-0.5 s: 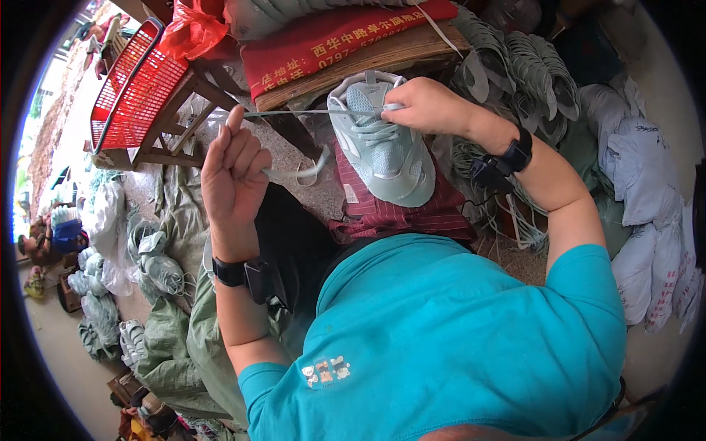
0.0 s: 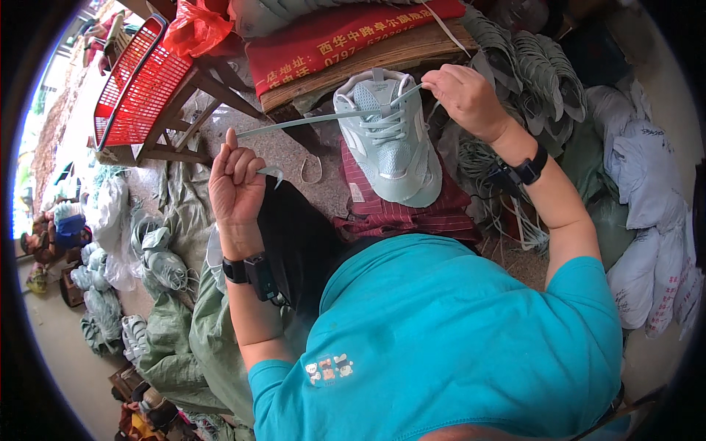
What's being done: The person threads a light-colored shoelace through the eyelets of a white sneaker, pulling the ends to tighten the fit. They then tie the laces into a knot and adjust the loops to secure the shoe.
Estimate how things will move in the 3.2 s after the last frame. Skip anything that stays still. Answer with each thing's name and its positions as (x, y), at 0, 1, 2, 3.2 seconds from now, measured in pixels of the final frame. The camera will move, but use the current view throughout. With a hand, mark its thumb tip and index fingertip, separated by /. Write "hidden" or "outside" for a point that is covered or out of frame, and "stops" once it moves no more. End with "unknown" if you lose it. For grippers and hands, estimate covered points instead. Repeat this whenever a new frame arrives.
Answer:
left hand: (219, 145)/(229, 128) (189, 155)/(192, 141) (338, 119)/(338, 120) (344, 123)/(341, 109)
right hand: (429, 87)/(432, 82) (518, 55)/(507, 45) (416, 106)/(415, 106) (411, 110)/(415, 98)

